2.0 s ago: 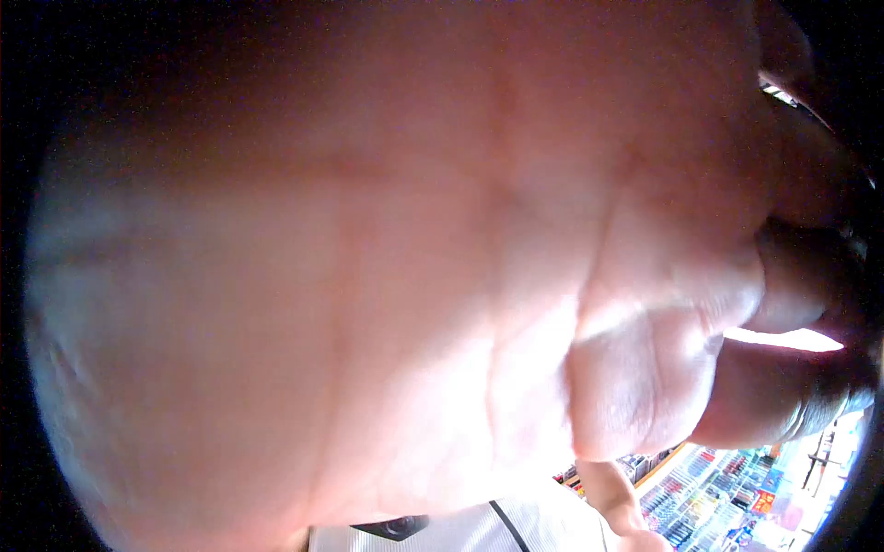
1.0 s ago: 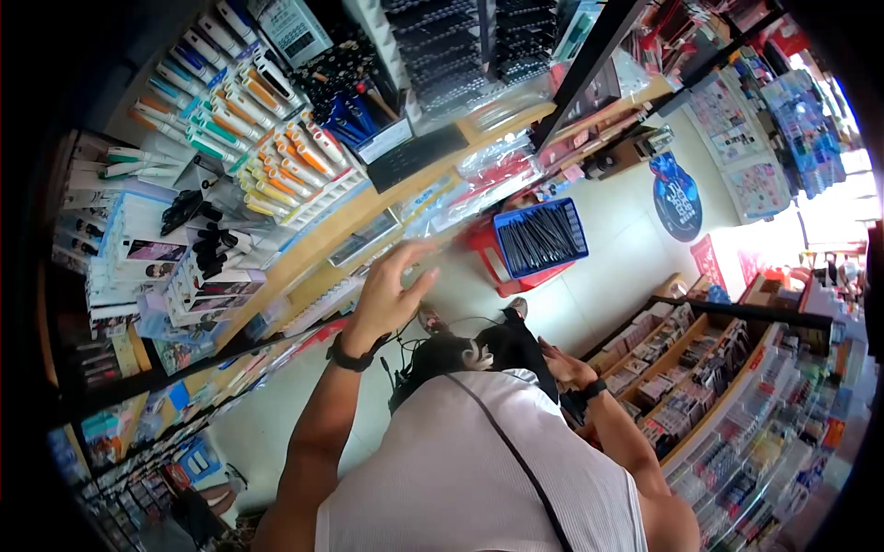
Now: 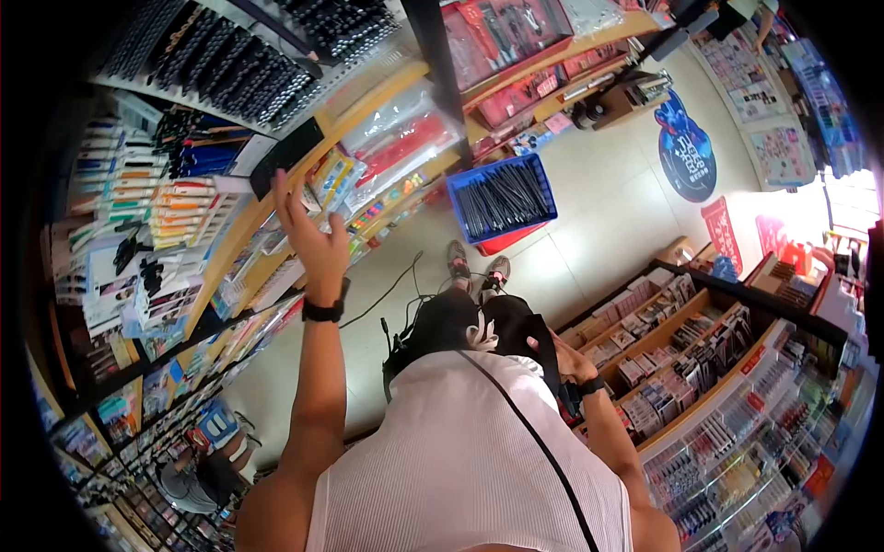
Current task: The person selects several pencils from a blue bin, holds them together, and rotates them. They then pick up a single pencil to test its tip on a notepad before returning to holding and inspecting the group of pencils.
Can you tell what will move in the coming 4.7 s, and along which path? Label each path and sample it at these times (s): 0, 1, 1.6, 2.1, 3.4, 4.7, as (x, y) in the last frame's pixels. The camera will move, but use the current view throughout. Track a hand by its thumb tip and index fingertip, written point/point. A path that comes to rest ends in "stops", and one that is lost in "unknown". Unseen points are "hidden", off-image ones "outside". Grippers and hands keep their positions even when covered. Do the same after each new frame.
single black pencil: hidden hidden hidden hidden (513, 332) (342, 453)
left hand: (331, 205)/(302, 170) (503, 221)/(500, 217) (505, 210)/(508, 211) (502, 213)/(506, 211) (513, 339)/(506, 330) (329, 458)/(325, 457)
right hand: (530, 340)/(532, 321) (538, 373)/(540, 374) (521, 385)/(520, 390) (524, 388)/(523, 390) (526, 331)/(523, 321) (358, 446)/(358, 441)

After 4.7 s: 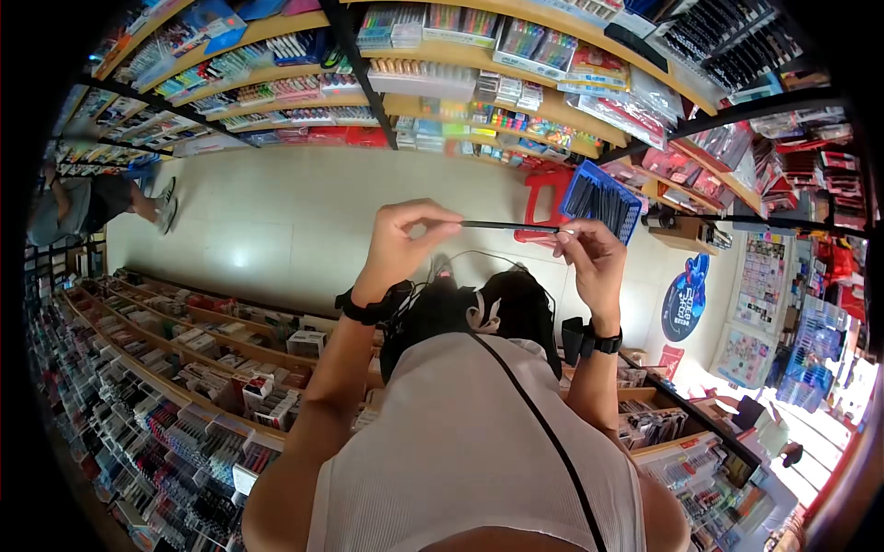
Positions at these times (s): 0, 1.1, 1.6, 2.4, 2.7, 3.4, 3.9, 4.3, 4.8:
single black pencil: (506, 226) (452, 223) (486, 222) (615, 221) (629, 219) (684, 139) (694, 76) (684, 56) (679, 49)
left hand: (451, 226)/(458, 217) (403, 227)/(405, 215) (437, 223)/(441, 212) (564, 207)/(569, 199) (583, 199)/(587, 191) (491, 203)/(503, 192) (445, 233)/(458, 201) (491, 189)/(522, 165) (531, 127)/(555, 125)
right hand: (563, 229)/(560, 226) (515, 220)/(509, 227) (537, 234)/(538, 216) (658, 238)/(656, 228) (670, 245)/(671, 235) (695, 189)/(697, 180) (708, 113)/(711, 108) (695, 85)/(697, 84) (684, 61)/(684, 56)

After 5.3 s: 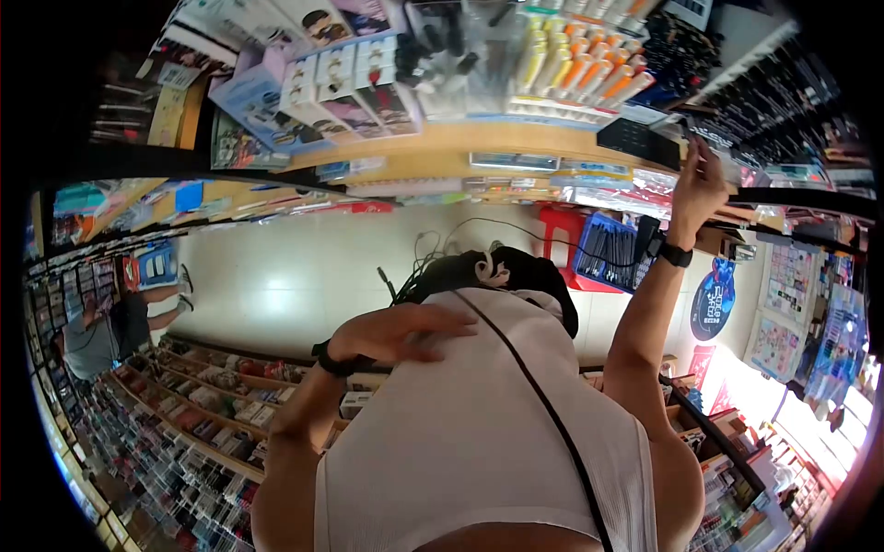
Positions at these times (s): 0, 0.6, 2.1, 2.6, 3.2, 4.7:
left hand: (441, 355)/(472, 330) (400, 351)/(441, 334) (433, 440)/(434, 419) (421, 398)/(421, 397) (470, 433)/(480, 407) (545, 425)/(569, 388)
right hand: (694, 143)/(696, 136) (685, 210)/(701, 193) (682, 430)/(685, 424) (679, 423)/(682, 417) outside (717, 511)/(743, 459)

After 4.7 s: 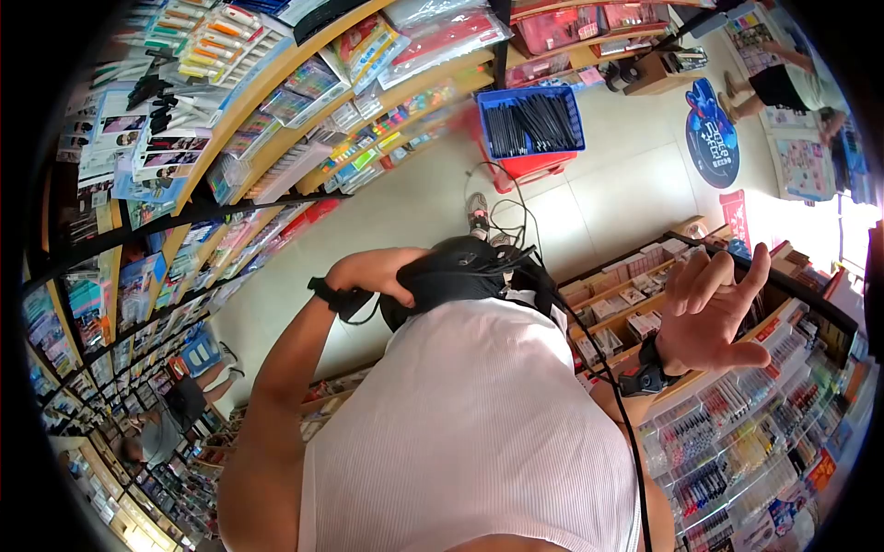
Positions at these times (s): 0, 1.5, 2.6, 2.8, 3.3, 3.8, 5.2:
left hand: (409, 305)/(441, 256) (468, 177)/(468, 161) (531, 143)/(530, 143) (529, 140)/(530, 141) (527, 138)/(528, 140) (527, 137)/(528, 139) (520, 136)/(519, 136)
right hand: (766, 376)/(760, 227) (708, 209)/(684, 149) (581, 157)/(582, 155) (553, 141)/(554, 143) (536, 141)/(538, 144) (530, 142)/(535, 144) (525, 140)/(524, 142)

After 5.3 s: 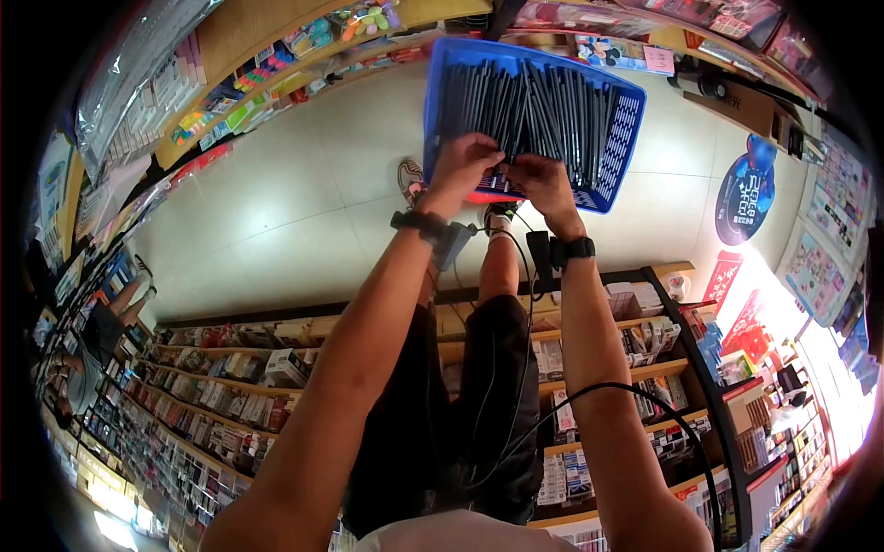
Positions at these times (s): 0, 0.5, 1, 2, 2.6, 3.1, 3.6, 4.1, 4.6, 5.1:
right hand: (504, 165)/(505, 166) (505, 168)/(504, 167) (504, 167)/(502, 164) (499, 176)/(504, 169) (499, 174)/(501, 171) (498, 175)/(499, 169) (496, 173)/(502, 172) (497, 175)/(501, 170) (507, 168)/(510, 160) (507, 114)/(510, 74)

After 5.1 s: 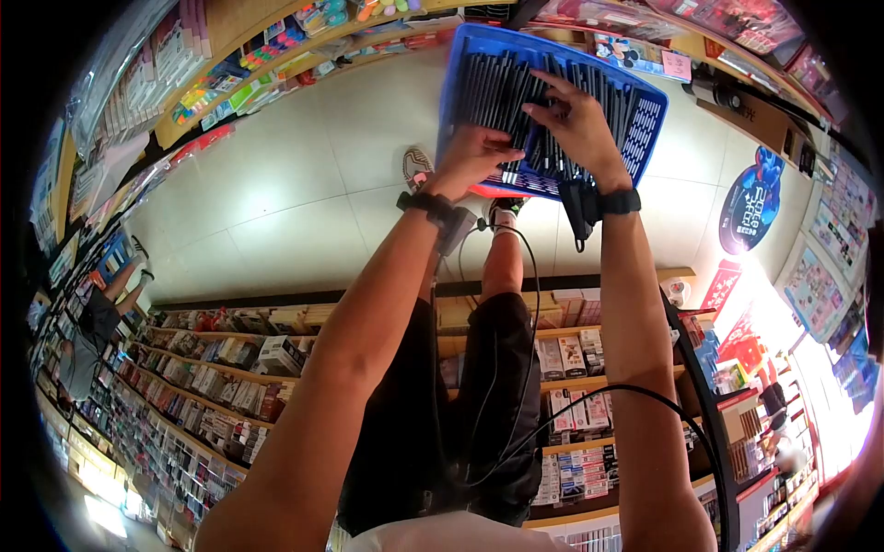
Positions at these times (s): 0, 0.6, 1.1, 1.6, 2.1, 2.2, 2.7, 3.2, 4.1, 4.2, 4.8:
bunch of black pencils: (517, 146) (517, 147) (519, 146) (521, 143) (501, 155) (455, 150) (212, 283) hidden hidden hidden hidden
left hand: (525, 154)/(512, 143) (525, 160)/(518, 146) (527, 149)/(530, 142) (525, 127)/(536, 129) (525, 129)/(521, 149) (489, 146)/(470, 179) (221, 292)/(228, 307) unknown
right hand: (529, 108)/(535, 68) (529, 107)/(533, 71) (528, 108)/(532, 73) (530, 108)/(536, 76) (552, 123)/(582, 82) (569, 173)/(598, 130) (640, 358)/(650, 343) unknown

